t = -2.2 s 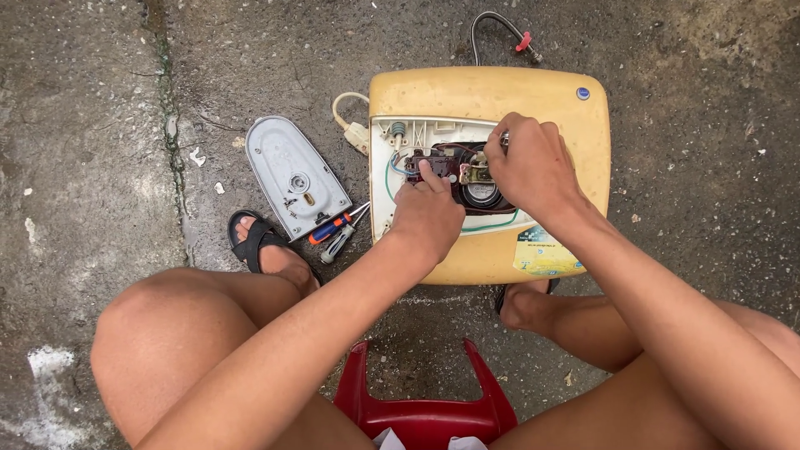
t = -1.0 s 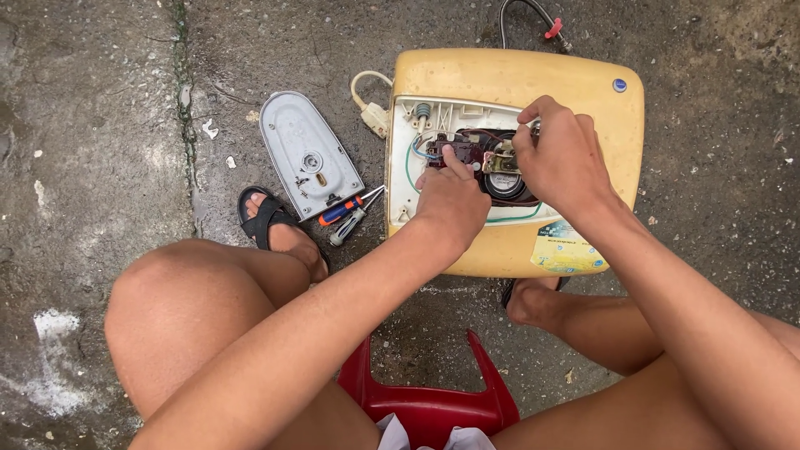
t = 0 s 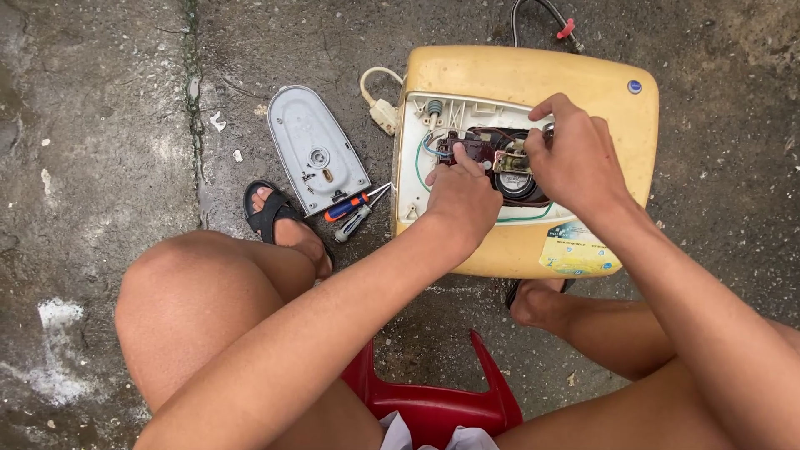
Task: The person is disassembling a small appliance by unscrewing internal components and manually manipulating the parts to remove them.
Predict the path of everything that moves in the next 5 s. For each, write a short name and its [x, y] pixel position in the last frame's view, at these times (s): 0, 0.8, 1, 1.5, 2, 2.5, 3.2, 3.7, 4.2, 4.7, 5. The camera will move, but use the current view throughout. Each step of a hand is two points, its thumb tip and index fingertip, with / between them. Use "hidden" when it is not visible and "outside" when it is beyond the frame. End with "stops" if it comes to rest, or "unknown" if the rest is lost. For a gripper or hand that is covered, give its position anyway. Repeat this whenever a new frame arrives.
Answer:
metal socket wrench: [548, 134] [575, 137] [573, 142] [565, 144] [554, 145] [551, 142] [543, 155] [563, 150] [570, 141] [561, 140] [544, 154]
right hand: [539, 135]/[532, 124] [557, 119]/[572, 154] [546, 133]/[560, 163] [534, 137]/[545, 159] [530, 142]/[541, 157] [535, 137]/[537, 154] [536, 159]/[534, 172] [551, 149]/[545, 168] [551, 137]/[548, 167] [540, 138]/[543, 165] [539, 152]/[539, 177]

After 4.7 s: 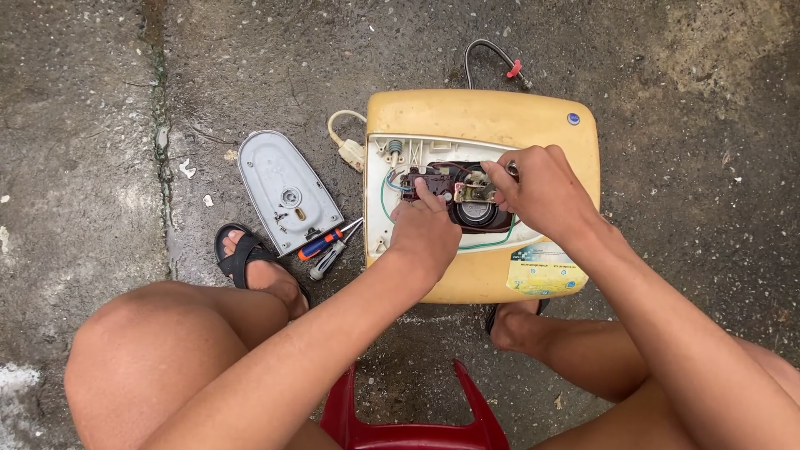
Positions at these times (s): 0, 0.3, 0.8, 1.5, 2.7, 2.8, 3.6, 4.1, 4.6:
metal socket wrench: [510, 170] [497, 184] [502, 182] [518, 178] [492, 168] [490, 169] [497, 181] [510, 175] [504, 172]
right hand: [491, 169]/[496, 194] [491, 181]/[494, 204] [496, 182]/[494, 181] [498, 176]/[517, 194] [479, 161]/[503, 182] [476, 163]/[502, 178] [496, 181]/[498, 188] [496, 169]/[516, 199] [483, 168]/[507, 198]

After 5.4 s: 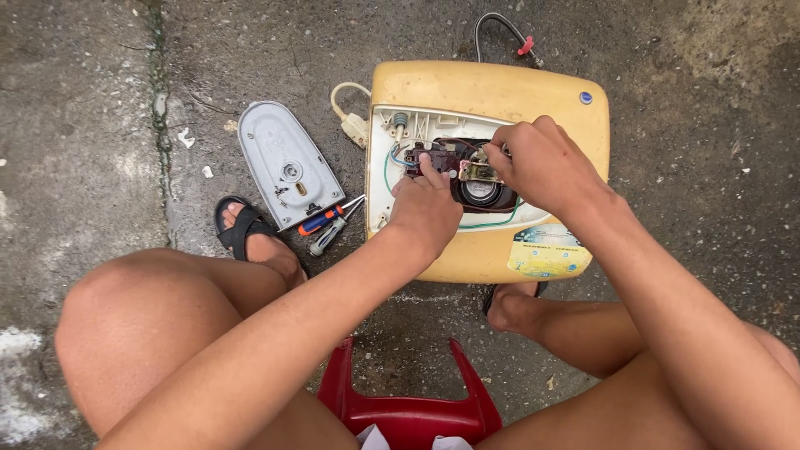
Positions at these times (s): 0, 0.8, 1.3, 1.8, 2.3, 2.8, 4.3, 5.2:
metal socket wrench: [502, 150] [521, 150] hidden hidden hidden hidden hidden hidden
left hand: [429, 208]/[442, 179] [430, 209]/[440, 181] [429, 209]/[439, 179] [429, 213]/[440, 181] [429, 213]/[440, 182] [434, 228]/[437, 182] [415, 210]/[436, 178] [429, 221]/[437, 179]
right hand: [500, 151]/[503, 168] [515, 147]/[518, 166] [505, 145]/[509, 163] [483, 152]/[479, 146] [500, 152]/[485, 130] [506, 145]/[505, 138] [503, 142]/[509, 150] [493, 139]/[500, 154]

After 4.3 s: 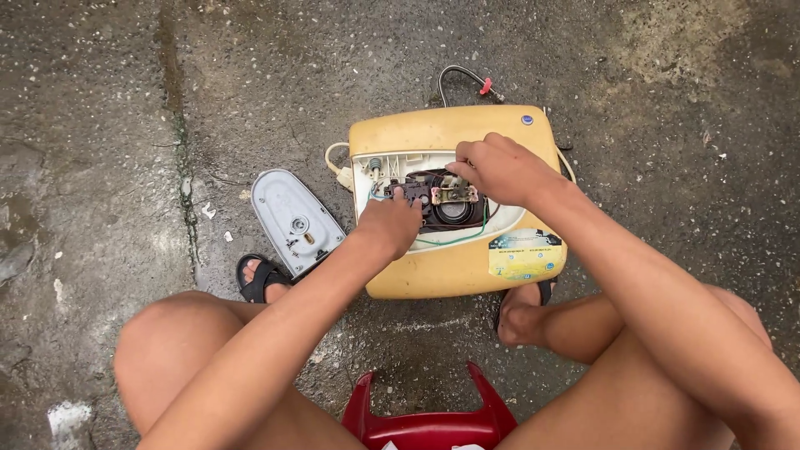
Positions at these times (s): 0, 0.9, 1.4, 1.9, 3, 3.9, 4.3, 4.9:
left hand: [399, 235]/[414, 206] [413, 243]/[416, 207] [412, 243]/[416, 207] [411, 245]/[415, 208] [411, 250]/[415, 210] [406, 245]/[416, 208] [403, 241]/[416, 207] [397, 236]/[420, 202]
right hand: [456, 166]/[466, 172] [446, 165]/[457, 176] [445, 169]/[452, 176] [453, 178]/[451, 187] [470, 164]/[475, 185] [460, 176]/[460, 191] [452, 181]/[449, 192] [460, 177]/[469, 193]

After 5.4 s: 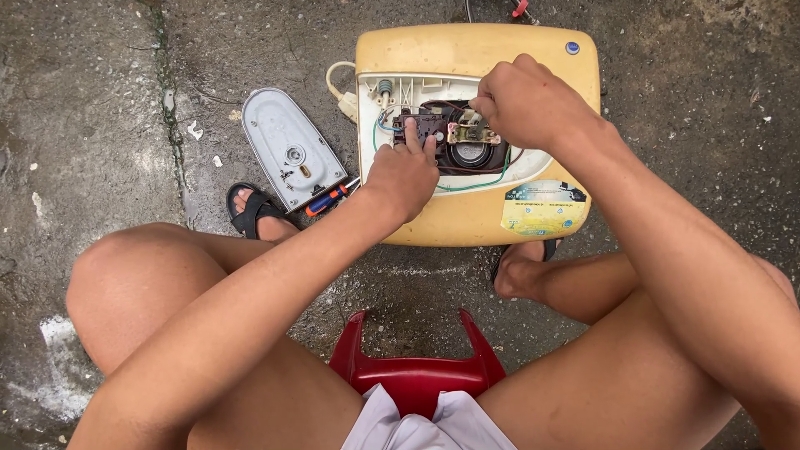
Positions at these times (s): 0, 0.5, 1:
right hand: [479, 100]/[489, 114] [481, 97]/[489, 114] [498, 127]/[493, 130]

